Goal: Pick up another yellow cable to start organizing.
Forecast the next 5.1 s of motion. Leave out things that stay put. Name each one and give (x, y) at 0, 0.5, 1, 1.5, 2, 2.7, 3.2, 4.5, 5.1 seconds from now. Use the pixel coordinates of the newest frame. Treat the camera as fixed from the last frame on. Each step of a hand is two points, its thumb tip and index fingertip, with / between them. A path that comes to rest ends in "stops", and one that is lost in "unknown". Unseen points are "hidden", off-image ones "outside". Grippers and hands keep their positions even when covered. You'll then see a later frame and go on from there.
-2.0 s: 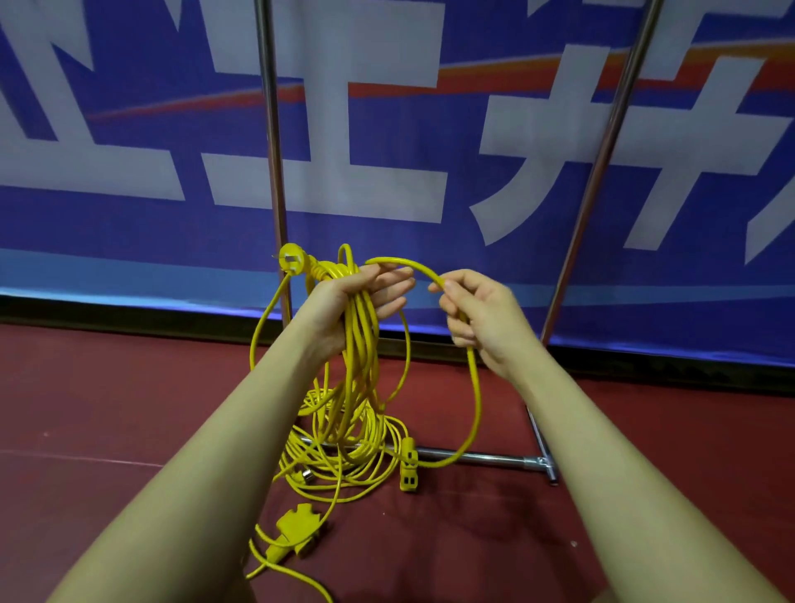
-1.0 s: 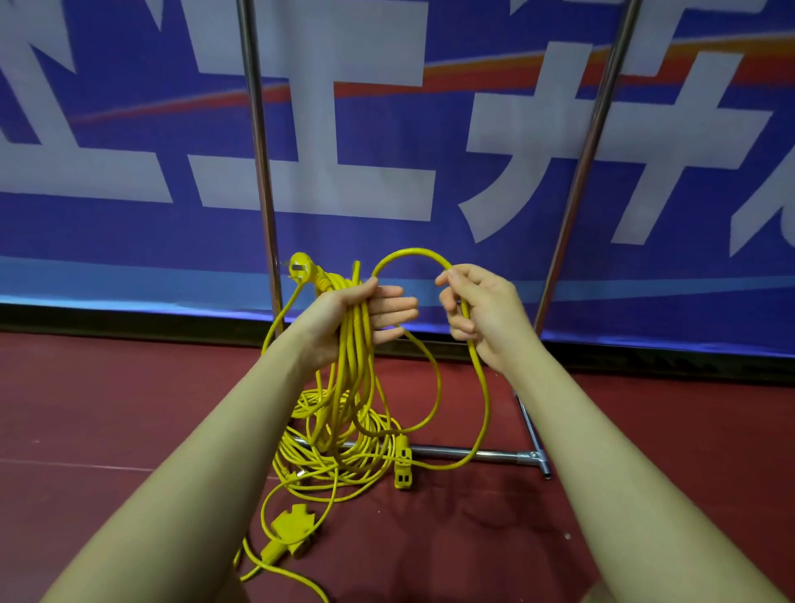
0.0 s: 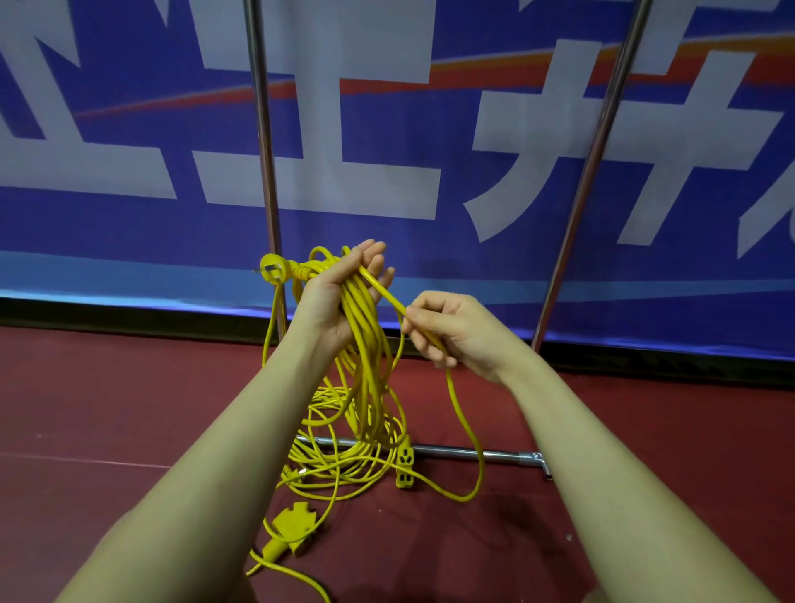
yellow extension cable: (365, 342) (357, 339) (359, 338) (358, 339) (372, 337) (365, 333) (364, 335) (418, 363) (377, 339)
left hand: (363, 250)/(377, 243) (369, 255)/(391, 246) (373, 258)/(396, 248) (373, 257)/(390, 249) (369, 243)/(378, 226) (358, 236)/(366, 216) (357, 240)/(362, 221) (455, 346)/(469, 343) (377, 258)/(387, 248)
right hand: (404, 307)/(406, 327) (392, 325)/(378, 332) (387, 340)/(381, 338) (396, 337)/(411, 334) (393, 346)/(406, 336) (393, 351)/(391, 347) (406, 343)/(405, 348) (503, 242)/(463, 255) (410, 325)/(398, 336)

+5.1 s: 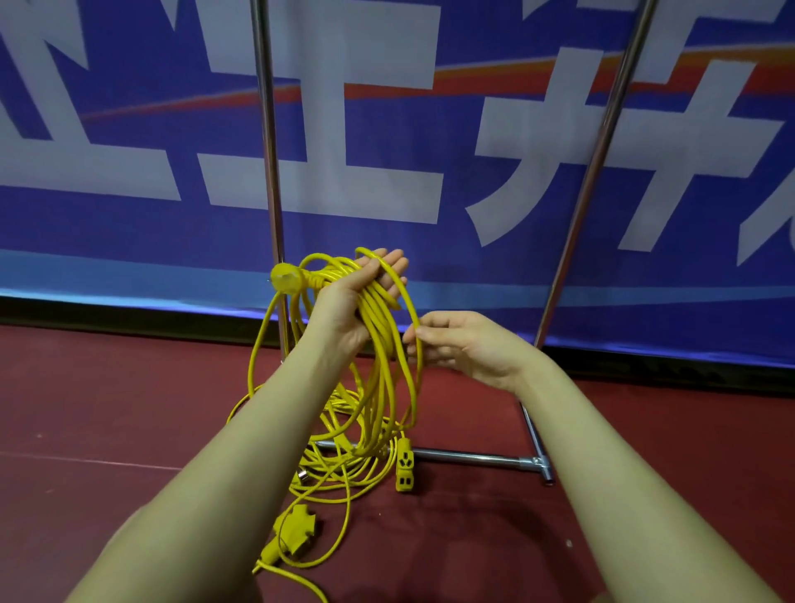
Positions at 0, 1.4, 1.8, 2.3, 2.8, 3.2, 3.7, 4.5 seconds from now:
yellow extension cable: (380, 342) (411, 360) (379, 348) (368, 351) (405, 374) (390, 353) (361, 347) (352, 348)
left hand: (380, 261)/(391, 251) (446, 316)/(452, 305) (383, 264)/(386, 251) (395, 294)/(408, 287) (447, 357)/(466, 350) (415, 296)/(424, 283) (378, 271)/(397, 256) (353, 262)/(365, 254)
right hand: (412, 329)/(401, 339) (498, 268)/(481, 273) (417, 318)/(416, 309) (490, 267)/(481, 262) (490, 266)/(493, 264) (480, 277)/(462, 287) (406, 313)/(407, 311) (421, 325)/(418, 335)

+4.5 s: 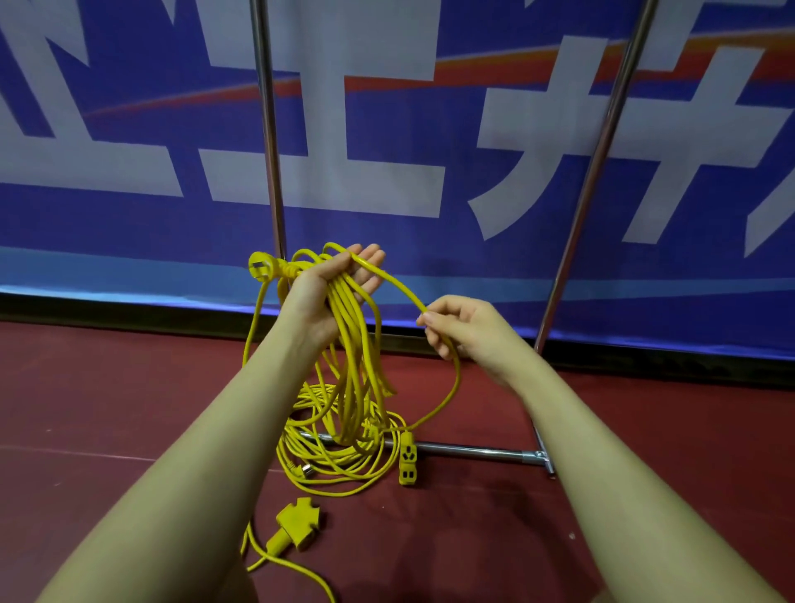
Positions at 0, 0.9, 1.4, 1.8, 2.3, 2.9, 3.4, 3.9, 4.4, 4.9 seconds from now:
yellow extension cable: (353, 342) (366, 332) (350, 339) (380, 338) (396, 333) (348, 336) (396, 357) (419, 354) (383, 347) (366, 348)
left hand: (353, 255)/(365, 247) (357, 245)/(360, 234) (376, 256)/(387, 264) (427, 321)/(431, 322) (432, 307)/(440, 294) (372, 265)/(385, 254) (437, 352)/(455, 347) (449, 317)/(460, 307) (375, 264)/(372, 253) (392, 279)/(404, 278)
right hand: (422, 318)/(419, 328) (418, 342)/(420, 366) (446, 314)/(457, 318) (473, 242)/(449, 257) (490, 248)/(461, 258) (435, 275)/(430, 290) (503, 238)/(490, 240) (507, 248)/(485, 251) (411, 315)/(402, 332) (463, 254)/(457, 263)

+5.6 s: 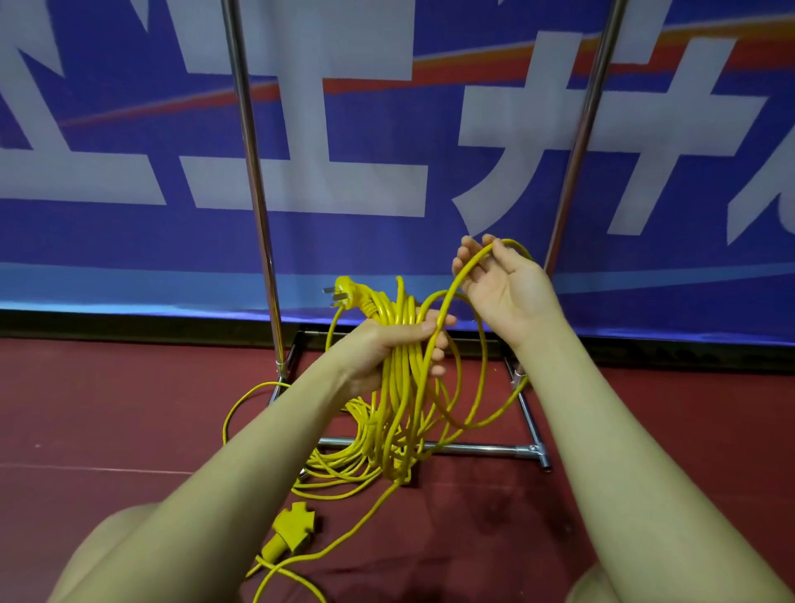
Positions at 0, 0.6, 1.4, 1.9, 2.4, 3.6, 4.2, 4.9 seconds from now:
yellow extension cable: (405, 367) (363, 347) (346, 349) (355, 353) (357, 336) (375, 348) (394, 346) (359, 348)
left hand: (439, 326)/(457, 324) (366, 265)/(371, 255) (346, 264)/(369, 256) (366, 275)/(387, 274) (328, 240)/(334, 237) (420, 339)/(431, 343) (421, 304)/(427, 297) (357, 265)/(365, 255)
right hand: (489, 240)/(480, 235) (383, 323)/(388, 318) (402, 288)/(397, 294) (422, 267)/(421, 279) (392, 322)/(397, 339) (481, 251)/(470, 252) (474, 248)/(468, 252) (397, 300)/(402, 301)

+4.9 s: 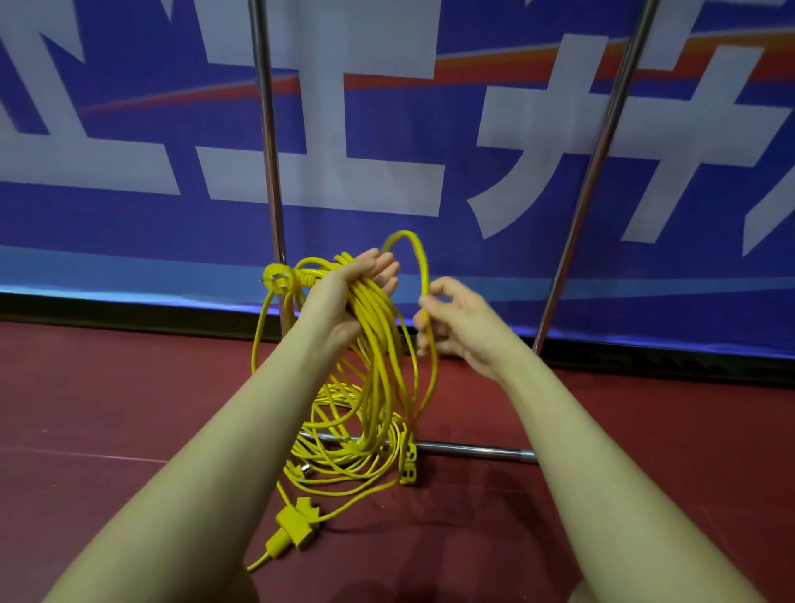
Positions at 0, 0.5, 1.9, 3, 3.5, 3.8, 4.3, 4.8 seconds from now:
yellow extension cable: (378, 346) (387, 351) (363, 345) (352, 341) (357, 344) (366, 346) (368, 351) (371, 352)
left hand: (378, 263)/(387, 252) (424, 325)/(438, 319) (385, 270)/(406, 269) (372, 270)/(388, 264) (377, 269)/(392, 275) (379, 266)/(392, 265) stops
right hand: (417, 299)/(423, 301) (475, 257)/(479, 261) (418, 283)/(416, 299) (440, 290)/(433, 305) (429, 280)/(420, 298) (409, 315)/(402, 334) (407, 320)/(408, 345) (405, 314)/(405, 345)

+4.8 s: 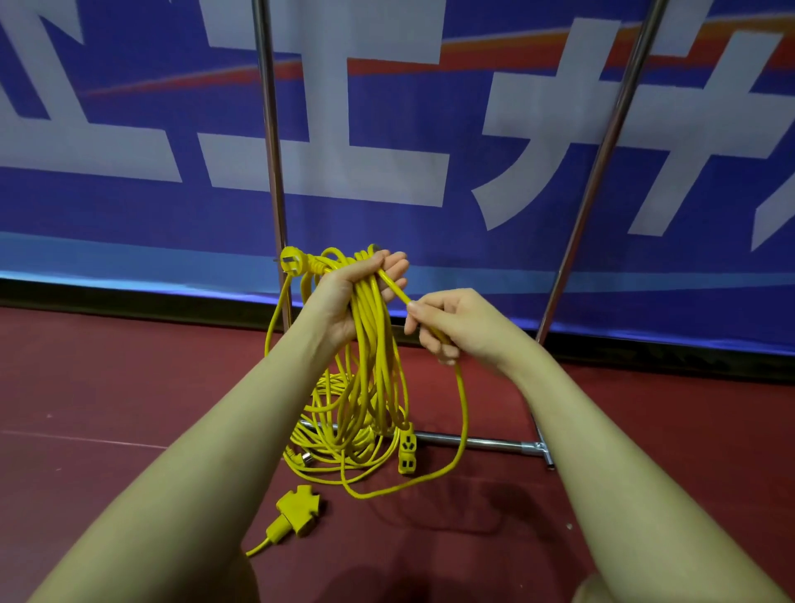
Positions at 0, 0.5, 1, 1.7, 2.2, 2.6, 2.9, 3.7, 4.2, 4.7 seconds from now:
yellow extension cable: (371, 342) (370, 332) (361, 332) (384, 334) (409, 336) (377, 321) (364, 321) (347, 326) (400, 347) (387, 327)
left hand: (385, 257)/(395, 254) (371, 239)/(378, 242) (358, 232)/(355, 245) (428, 323)/(436, 321) (444, 310)/(456, 306) (372, 234)/(376, 223) (350, 227)/(352, 215) (376, 258)/(384, 265) (442, 327)/(449, 321) (397, 253)/(399, 244)
right hand: (406, 304)/(406, 335) (409, 314)/(407, 347) (438, 333)/(454, 353) (475, 239)/(471, 234) (516, 218)/(493, 228) (404, 318)/(400, 315) (388, 327)/(391, 315) (479, 244)/(477, 246) (500, 242)/(508, 238) (411, 307)/(407, 305)

